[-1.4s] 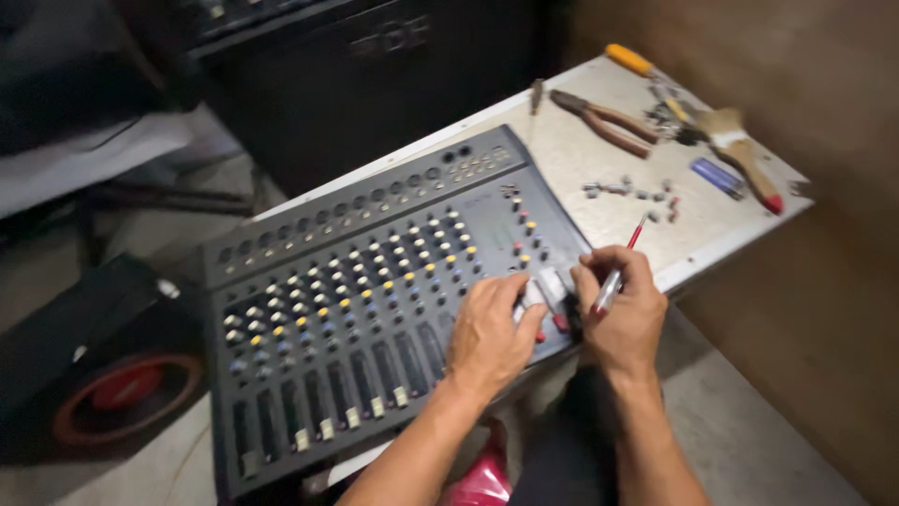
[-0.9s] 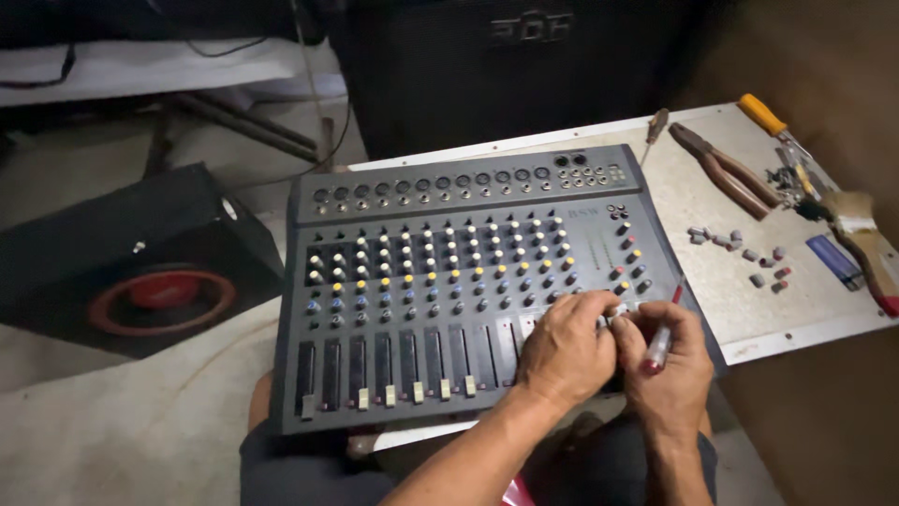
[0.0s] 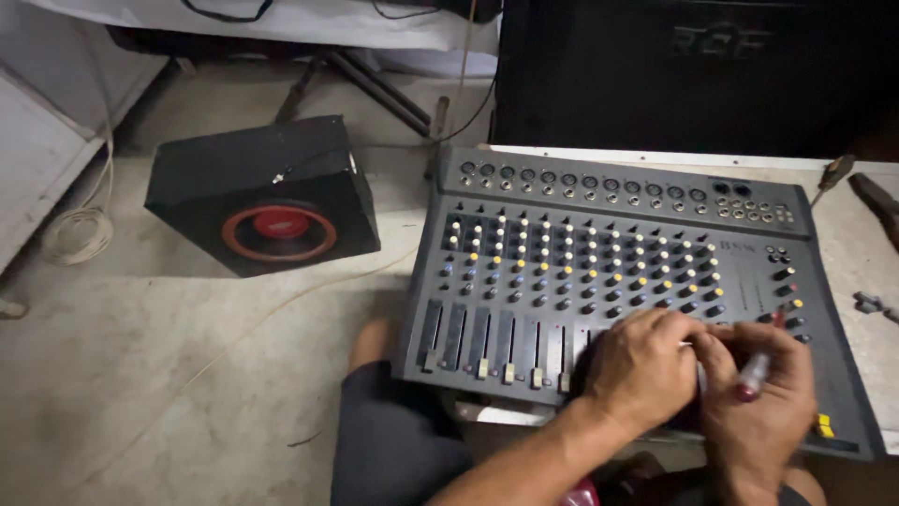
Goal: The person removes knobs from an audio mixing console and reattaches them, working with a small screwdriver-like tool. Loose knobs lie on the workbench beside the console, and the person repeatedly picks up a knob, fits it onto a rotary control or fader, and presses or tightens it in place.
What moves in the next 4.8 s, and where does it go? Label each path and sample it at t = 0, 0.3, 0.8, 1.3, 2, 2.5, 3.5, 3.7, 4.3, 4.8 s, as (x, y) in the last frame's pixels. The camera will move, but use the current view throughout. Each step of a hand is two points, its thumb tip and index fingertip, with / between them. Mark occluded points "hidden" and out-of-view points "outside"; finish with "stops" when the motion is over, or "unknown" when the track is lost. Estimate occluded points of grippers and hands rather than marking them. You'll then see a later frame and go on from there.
small red screwdriver with clear handle: (759, 365) (703, 361) (703, 364) (697, 375) (682, 375) (678, 377) (676, 381) (679, 383) (810, 379) (853, 357)
left hand: (686, 342)/(697, 332) (646, 344)/(649, 334) (645, 347)/(648, 337) (643, 353)/(645, 340) (634, 346)/(640, 332) (628, 347)/(641, 334) (631, 349)/(635, 335) (633, 348)/(637, 336) (631, 348)/(630, 331) (639, 356)/(638, 337)
right hand: (705, 335)/(736, 338) (658, 339)/(687, 331) (657, 343)/(687, 334) (655, 349)/(679, 345) (657, 350)/(669, 344) (650, 349)/(665, 344) (654, 355)/(665, 346) (660, 355)/(668, 337) (792, 350)/(782, 334) (811, 337)/(796, 342)

